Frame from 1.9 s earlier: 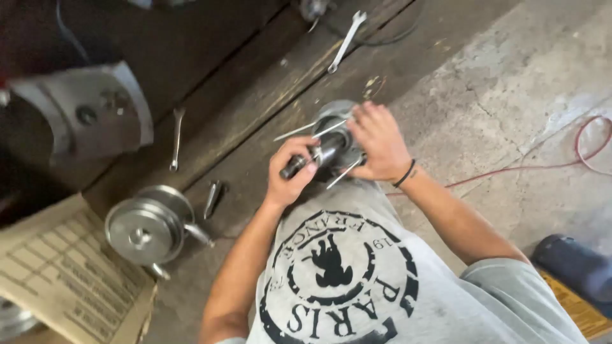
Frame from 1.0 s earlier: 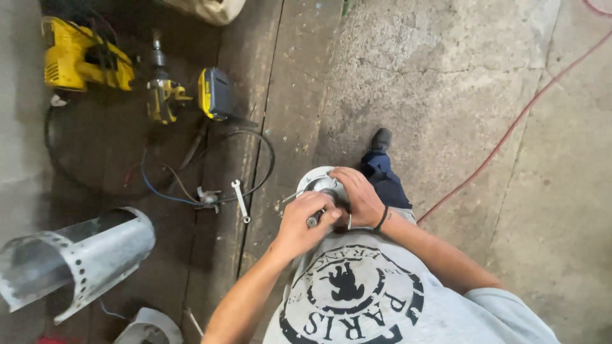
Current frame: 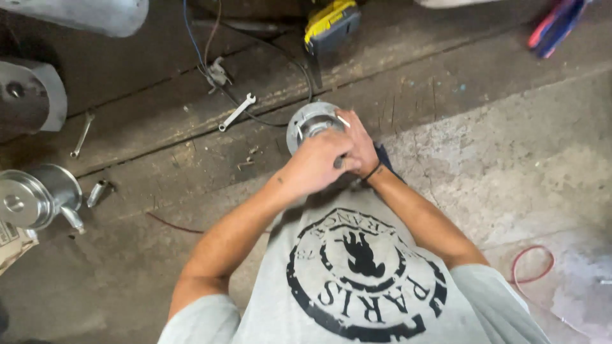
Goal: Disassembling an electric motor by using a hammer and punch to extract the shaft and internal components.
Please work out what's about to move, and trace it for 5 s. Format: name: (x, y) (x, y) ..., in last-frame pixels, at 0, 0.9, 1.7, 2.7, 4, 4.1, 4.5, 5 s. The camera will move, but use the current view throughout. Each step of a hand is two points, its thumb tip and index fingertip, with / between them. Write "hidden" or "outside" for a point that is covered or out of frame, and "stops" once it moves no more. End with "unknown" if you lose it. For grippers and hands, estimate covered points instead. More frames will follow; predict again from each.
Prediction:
metal motor shaft assembly with round flange and studs: (318, 132) (326, 138) (330, 137) (327, 135) (321, 141) (325, 141) (322, 149) (337, 136)
left hand: (364, 165)/(345, 161) (296, 164)/(293, 155) (300, 134)/(314, 122) (298, 135)/(312, 122) (284, 138)/(302, 123) (289, 140)/(310, 123) (264, 153)/(294, 124) (296, 135)/(310, 119)
right hand: (328, 151)/(336, 114) (347, 134)/(336, 106) (334, 146)/(338, 108) (346, 138)/(338, 107) (344, 145)/(333, 113) (347, 143)/(335, 112) (349, 152)/(336, 114) (341, 152)/(350, 111)

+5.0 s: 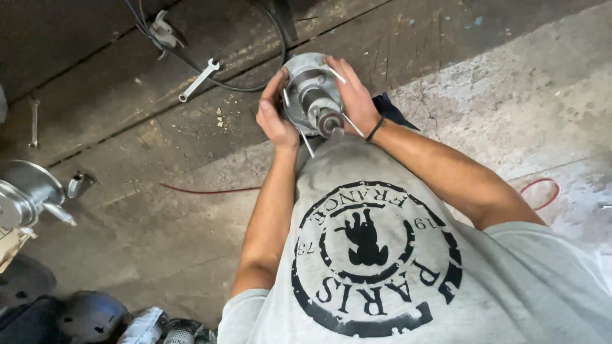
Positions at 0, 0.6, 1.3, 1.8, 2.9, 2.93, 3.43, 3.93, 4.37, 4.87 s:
metal motor shaft assembly with round flange and studs: (316, 97) (303, 104) (305, 104) (300, 108) (312, 112) (310, 112) (315, 103) (322, 107) (331, 114) (496, 131)
left hand: (263, 102)/(280, 77) (261, 100)/(273, 79) (265, 107)/(268, 76) (259, 108)/(271, 79) (289, 103)/(287, 82) (288, 103)/(287, 81) (312, 176)/(301, 148) (321, 136)/(318, 116) (319, 133)/(319, 117) unknown
right hand: (322, 115)/(331, 62) (328, 105)/(317, 64) (329, 109)/(317, 70) (323, 113)/(314, 70) (325, 142)/(317, 75) (325, 140)/(317, 74) (321, 126)/(335, 73) (336, 157)/(352, 113) (354, 126)/(354, 121) (457, 155)/(455, 145)

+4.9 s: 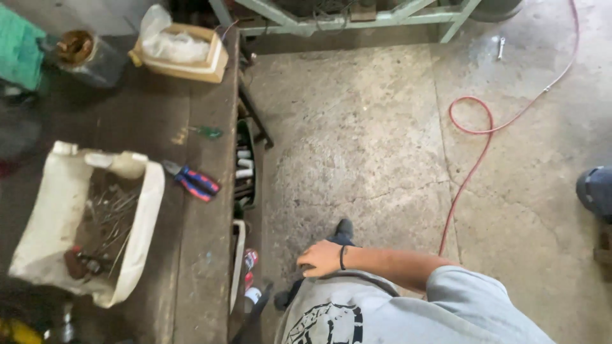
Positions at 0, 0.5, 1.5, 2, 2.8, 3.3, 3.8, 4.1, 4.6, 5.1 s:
metal motor shaft assembly with round flange and studs: (237, 295) (287, 189) outside outside (399, 175) (280, 286) outside outside outside outside
steel club hammer with black handle: hidden hidden outside outside (394, 46) (270, 174) (202, 284) (192, 321) (191, 329) (208, 295)
right hand: (303, 272)/(302, 265) (369, 166)/(365, 161) outside outside (411, 48)/(413, 41) (287, 161)/(282, 158) (218, 265)/(215, 260) (214, 307)/(215, 300) (201, 318)/(198, 302) (223, 285)/(222, 278)

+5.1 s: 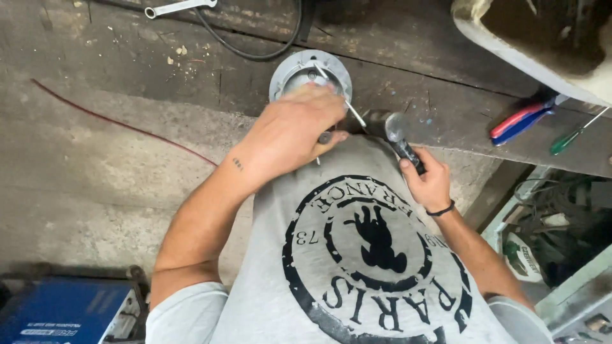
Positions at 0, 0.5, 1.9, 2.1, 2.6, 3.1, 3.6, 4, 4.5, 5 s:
metal motor shaft assembly with round flange and studs: (310, 89) (310, 96) (309, 96) (313, 95) (323, 94) (327, 91) (326, 91) (325, 93) (326, 94) (332, 93)
steel club hammer with black handle: (398, 139) (376, 94) (404, 109) (380, 122) (393, 168) (392, 141) (366, 130) (396, 128) (373, 137) (395, 132)
left hand: (342, 137)/(340, 116) (330, 141)/(322, 116) (327, 123)/(330, 107) (331, 118)/(339, 108) (336, 112)/(348, 101) (351, 134)/(366, 134) (327, 115)/(343, 114) (336, 124)/(347, 116) (360, 129)/(367, 115) (342, 111)/(360, 104)
right hand: (402, 159)/(406, 152) (387, 121)/(393, 112) (410, 136)/(413, 121) (394, 143)/(399, 127) (401, 166)/(403, 149) (402, 158)/(407, 143) (380, 151)/(383, 136) (408, 146)/(414, 130) (388, 149)/(394, 130) (401, 151)/(408, 134)

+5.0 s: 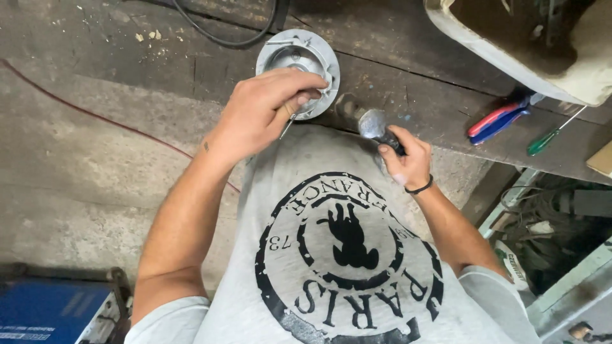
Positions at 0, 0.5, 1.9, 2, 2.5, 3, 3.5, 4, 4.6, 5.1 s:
metal motor shaft assembly with round flange and studs: (297, 74) (290, 72) (304, 69) (307, 70) (312, 73) (296, 77) (288, 81) (282, 80) (299, 77) (304, 75)
steel club hammer with black handle: (373, 126) (361, 167) (367, 127) (372, 127) (367, 103) (375, 128) (388, 80) (375, 113) (358, 126) (418, 121)
left hand: (307, 93)/(326, 86) (323, 82)/(343, 68) (311, 95)/(337, 85) (311, 98)/(333, 87) (329, 114)/(348, 92) (299, 130)/(312, 132) (284, 129)/(294, 136) (284, 120)/(305, 123) (285, 106)/(303, 98) (298, 108)/(317, 100)
right hand: (380, 147)/(387, 130) (373, 161)/(370, 145) (379, 153)/(379, 147) (385, 153)/(384, 146) (379, 134)/(385, 126) (386, 155)/(390, 147) (386, 116)/(392, 107) (389, 140)/(396, 129) (372, 151)/(376, 140) (418, 151)/(425, 145)

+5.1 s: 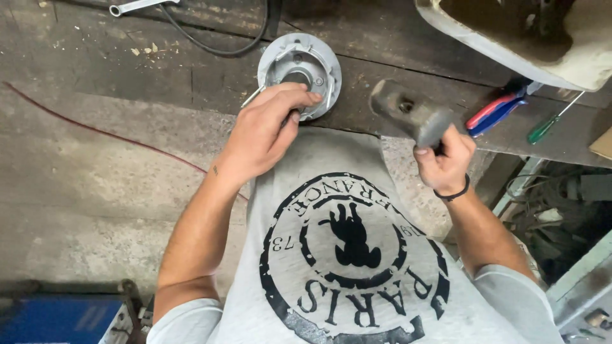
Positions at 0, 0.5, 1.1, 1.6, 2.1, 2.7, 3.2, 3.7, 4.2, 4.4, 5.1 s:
metal motor shaft assembly with round flange and studs: (298, 79) (301, 81) (299, 84) (288, 81) (297, 90) (288, 79) (293, 80) (306, 77) (332, 73) (336, 75) (326, 78)
steel club hammer with black handle: (415, 117) (357, 111) (402, 75) (358, 114) (403, 65) (372, 113) (378, 134) (351, 132) (397, 122) (398, 133) (405, 113)
left hand: (295, 112)/(313, 103) (315, 138)/(326, 138) (295, 142)/(313, 137) (272, 110)/(283, 90) (319, 153)/(334, 152) (284, 120)/(294, 119) (296, 118)/(305, 118) (322, 128)/(325, 126) (324, 114)/(327, 116) (324, 119)/(324, 123) (328, 127)/(328, 130)
right hand: (417, 146)/(423, 140) (377, 132)/(384, 120) (407, 112)/(409, 104) (375, 137)/(379, 129) (410, 103)/(415, 83) (384, 141)/(384, 134) (388, 154)/(390, 141) (369, 146)/(378, 134) (408, 143)/(414, 129) (405, 142)/(409, 128) (415, 143)/(421, 141)

